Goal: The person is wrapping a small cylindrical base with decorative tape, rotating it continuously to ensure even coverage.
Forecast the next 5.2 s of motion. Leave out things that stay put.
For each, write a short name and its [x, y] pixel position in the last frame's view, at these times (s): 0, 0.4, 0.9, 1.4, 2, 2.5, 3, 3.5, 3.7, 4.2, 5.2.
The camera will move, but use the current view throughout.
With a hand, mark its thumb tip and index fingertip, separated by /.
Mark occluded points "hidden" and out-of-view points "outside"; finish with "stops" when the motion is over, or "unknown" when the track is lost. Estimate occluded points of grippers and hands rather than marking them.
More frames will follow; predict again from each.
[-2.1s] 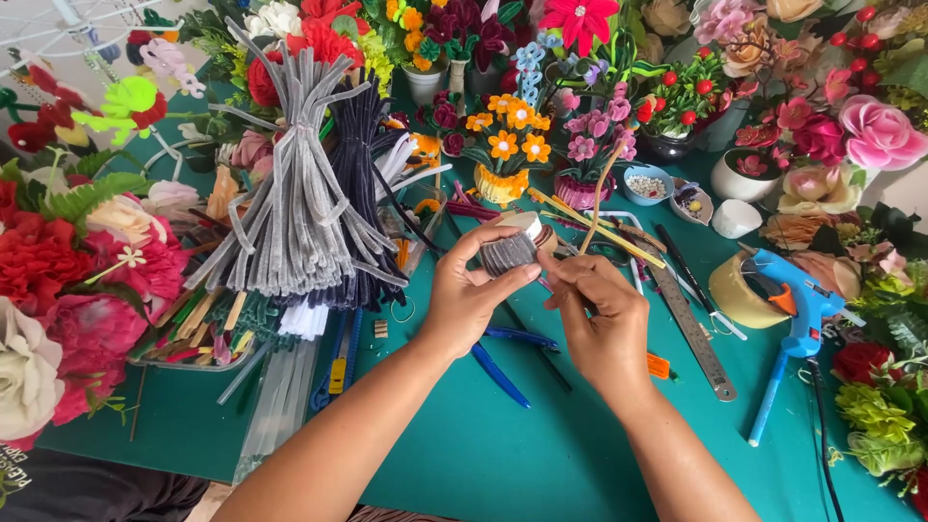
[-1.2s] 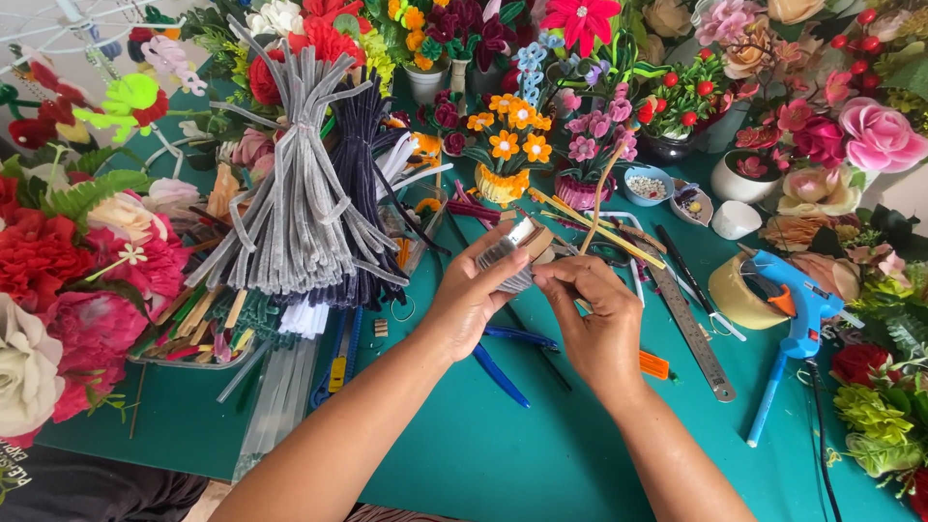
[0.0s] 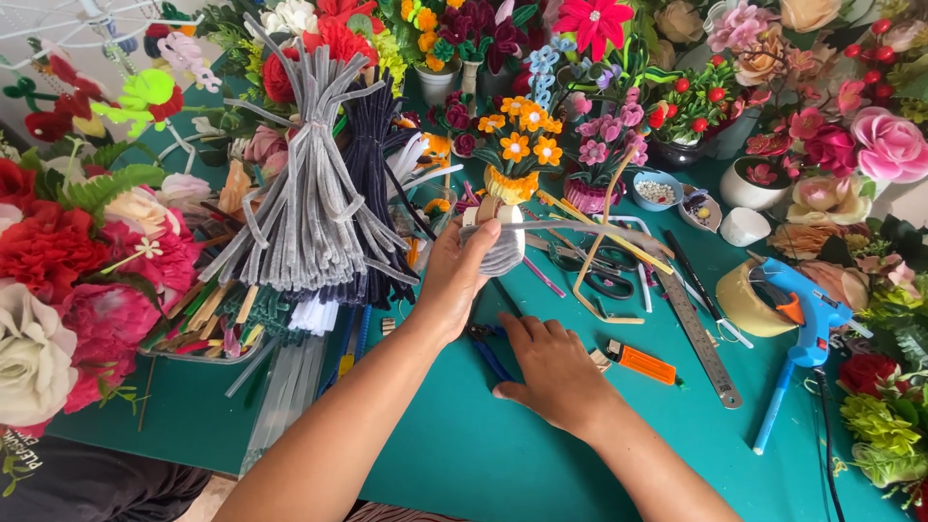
small cylindrical pot wrapped in gray pipe cleaners: [494, 239] [476, 226] [492, 237] [494, 238] [478, 229] [489, 234] [522, 258] [526, 253] stops
blue-handled wire cutters: [490, 348] [527, 306] [542, 282] [546, 277] [534, 291] [489, 368] [499, 363] stops
gray pipe cleaner: [563, 226] [550, 205] [570, 235] [574, 236] [570, 252] [570, 252] [570, 252] [570, 252] [570, 252] [570, 252] [598, 245]
left hand: [492, 228]/[494, 212] [481, 217]/[471, 205] [502, 234]/[484, 210] [508, 235]/[490, 209] [487, 223]/[472, 200] [491, 236]/[475, 199] [554, 295]/[503, 221] [547, 285]/[504, 204] [544, 289]/[511, 204] [541, 271]/[514, 194] [554, 272]/[533, 221]
right hand: [496, 394]/[500, 315] [533, 333]/[528, 299] [536, 299]/[523, 277] [542, 289]/[527, 273] [524, 316]/[547, 287] [479, 347]/[485, 324] [559, 281]/[568, 282] [544, 286]/[555, 271] [548, 286]/[551, 274] [595, 255]/[587, 243] [607, 257]/[602, 249]

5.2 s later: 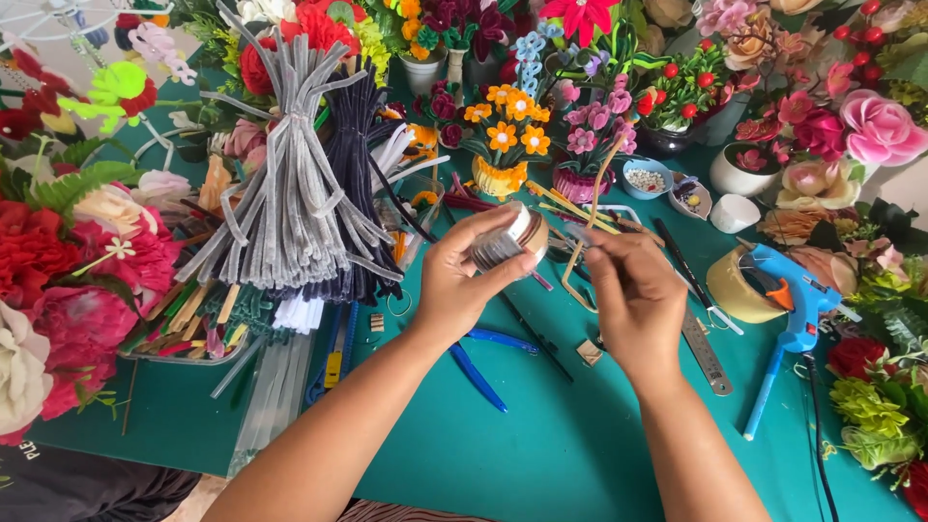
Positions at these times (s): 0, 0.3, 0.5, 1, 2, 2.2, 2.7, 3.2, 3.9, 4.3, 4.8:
small cylindrical pot wrapped in gray pipe cleaners: [509, 241] [515, 242] [517, 244] [521, 245] [508, 242] [508, 242] [514, 247] [510, 256] [477, 232] [465, 225] [479, 236]
blue-handled wire cutters: [477, 354] [477, 354] [477, 354] [477, 354] [477, 354] [477, 354] [477, 354] [477, 354] [465, 349] [539, 273] [526, 271]
gray pipe cleaner: [580, 235] [560, 251] [557, 256] [558, 262] hidden hidden hidden hidden [537, 222] [521, 207] [547, 228]
left hand: [540, 263]/[519, 212] [547, 277]/[535, 230] [548, 283]/[540, 238] [543, 282]/[542, 255] [544, 268]/[524, 231] [543, 267]/[524, 234] [509, 235]/[505, 220] [525, 259]/[513, 226] [476, 218]/[485, 214] [470, 205]/[468, 197] [490, 222]/[482, 204]
right hand: [594, 246]/[589, 238] [577, 265]/[569, 249] [583, 265]/[566, 258] [598, 266]/[560, 268] [544, 270]/[540, 255] [543, 270]/[541, 255] [541, 268]/[538, 257] [539, 269]/[530, 263] [475, 372]/[485, 317] [541, 283]/[522, 275] [530, 276]/[505, 279]

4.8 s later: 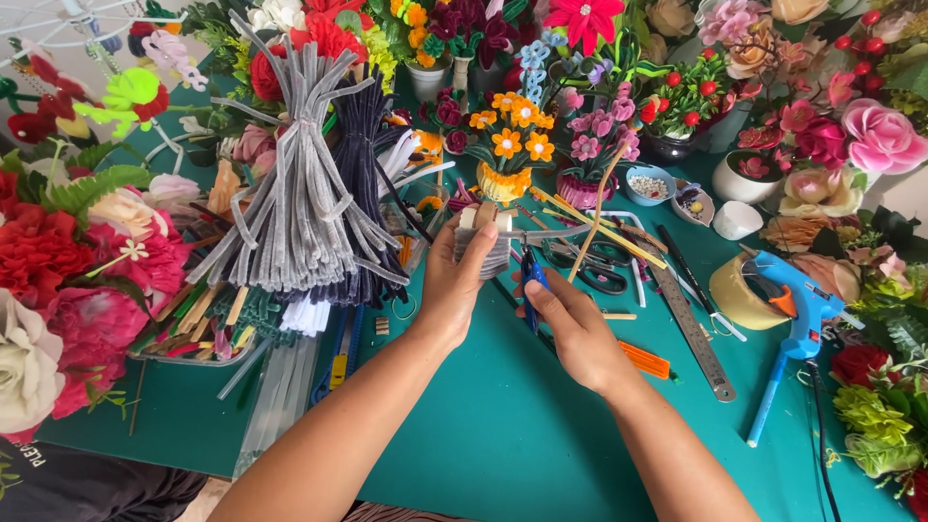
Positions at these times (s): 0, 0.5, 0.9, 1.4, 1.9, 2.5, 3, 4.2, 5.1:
small cylindrical pot wrapped in gray pipe cleaners: [484, 241] [484, 241] [467, 231] [477, 233] [510, 252] [522, 249] [524, 251] [520, 270] [520, 275]
blue-handled wire cutters: [531, 276] [535, 273] [480, 341] [482, 359] stops
gray pipe cleaner: [551, 233] [555, 232] [525, 284] [525, 284] hidden hidden hidden hidden hidden
left hand: [495, 227]/[487, 209] [496, 228]/[487, 209] [467, 219]/[461, 201] [499, 233]/[465, 196] [540, 280]/[488, 211] [540, 280]/[507, 200] [540, 283]/[514, 201] [521, 253]/[536, 248] [531, 254]/[534, 253]
right hand: [534, 280]/[510, 283] [531, 278]/[521, 315] [471, 360]/[489, 319] [494, 303]/[486, 299] [543, 273]/[549, 274] [534, 276]/[531, 269] [541, 274]/[529, 273] [542, 280]/[535, 243] [520, 299]/[530, 246]

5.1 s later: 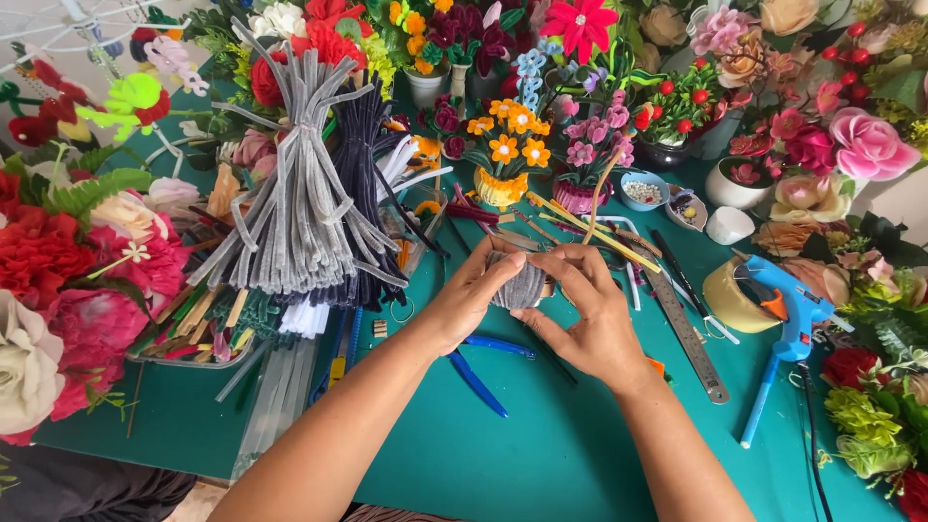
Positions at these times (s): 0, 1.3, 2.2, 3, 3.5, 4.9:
small cylindrical pot wrapped in gray pipe cleaners: [518, 278] [504, 247] [525, 264] [512, 257] [507, 259] [507, 265]
gray pipe cleaner: hidden [571, 239] [572, 260] [543, 266] hidden hidden
left hand: [529, 257]/[532, 257] [531, 271]/[512, 232] [540, 299]/[547, 264] [535, 272]/[527, 237] [538, 270]/[526, 226] [518, 253]/[504, 236]
right hand: [518, 302]/[527, 250] [595, 252]/[590, 245] [599, 268]/[563, 264] [543, 280]/[542, 265] [532, 283]/[536, 267] [537, 281]/[530, 287]

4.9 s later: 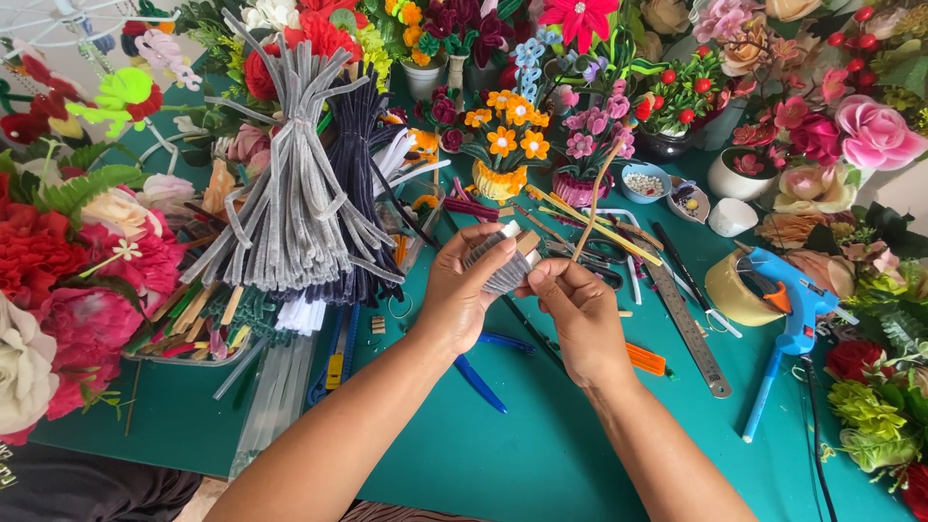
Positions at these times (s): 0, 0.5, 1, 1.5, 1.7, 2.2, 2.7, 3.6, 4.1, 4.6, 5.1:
small cylindrical pot wrapped in gray pipe cleaners: [503, 260] [504, 260] [502, 261] [494, 253] [499, 254] [507, 250] [506, 252] [514, 249] [514, 246] [512, 250] [483, 246]
left hand: [514, 247]/[501, 229] [509, 244]/[500, 230] [513, 254]/[491, 238] [526, 270]/[495, 265] [536, 277]/[506, 277] [532, 274]/[504, 267] [516, 250]/[494, 237] [531, 261]/[527, 240] [532, 266]/[527, 249] [533, 265]/[527, 249] [473, 225]/[465, 216]
right hand: [534, 275]/[527, 281] [527, 275]/[522, 280] [527, 276]/[523, 281] [532, 277]/[531, 283] [532, 278]/[526, 280] [530, 275]/[524, 269] [535, 271]/[527, 274] [532, 275]/[537, 273] [538, 275]/[544, 274] [529, 273]/[537, 275] [627, 252]/[625, 246]

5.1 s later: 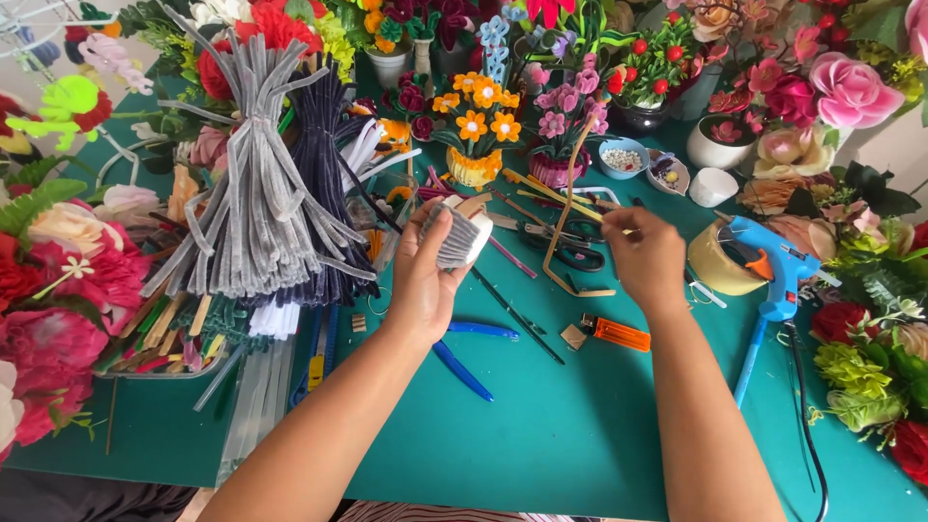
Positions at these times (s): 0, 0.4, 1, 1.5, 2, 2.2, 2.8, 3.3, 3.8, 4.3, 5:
small cylindrical pot wrapped in gray pipe cleaners: [458, 235] [453, 221] [470, 224] [421, 222] [368, 221] [363, 212] [390, 198] [437, 189] [468, 201] [497, 226] [538, 242]
gray pipe cleaner: hidden hidden hidden hidden [311, 280] [324, 271] [340, 366] [586, 275] [626, 338] [584, 281] [614, 273]
left hand: [445, 214]/[438, 206] [416, 196]/[435, 198] [455, 245]/[447, 200] [377, 206]/[388, 213] [380, 213]/[386, 216] [373, 216]/[368, 232] [415, 191]/[280, 171] [465, 195]/[421, 141] [500, 213]/[468, 157] [471, 193]/[489, 198] [570, 268]/[555, 218]
right hand: [609, 231]/[606, 224] [607, 231]/[598, 224] [402, 275]/[394, 268] [359, 273]/[365, 271] [327, 255]/[353, 270] [367, 226]/[296, 225] [414, 426]/[425, 435] [691, 324]/[681, 314] [584, 274]/[597, 266] [589, 268]/[579, 267] [569, 269]/[580, 261]

